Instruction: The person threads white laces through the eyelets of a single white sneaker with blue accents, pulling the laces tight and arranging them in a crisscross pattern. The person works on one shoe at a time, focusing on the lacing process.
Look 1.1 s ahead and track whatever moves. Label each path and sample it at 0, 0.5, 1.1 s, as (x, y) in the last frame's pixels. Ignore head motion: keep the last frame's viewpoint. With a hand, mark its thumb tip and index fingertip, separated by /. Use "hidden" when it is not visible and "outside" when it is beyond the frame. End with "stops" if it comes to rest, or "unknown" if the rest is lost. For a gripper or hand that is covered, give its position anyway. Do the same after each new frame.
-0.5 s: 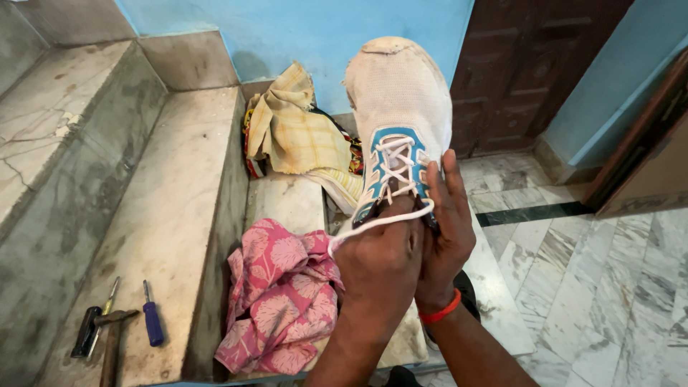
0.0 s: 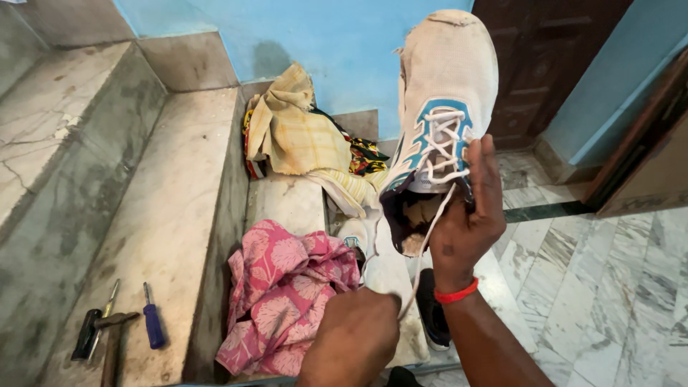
white sneaker with blue accents: (441, 129) (419, 124) (428, 121)
white shoelace: (443, 177) (419, 174) (430, 172)
left hand: (395, 314)/(390, 313) (433, 225)/(422, 217) (398, 216)/(384, 192)
right hand: (463, 189)/(471, 143) (442, 197)/(456, 157) (451, 196)/(463, 156)

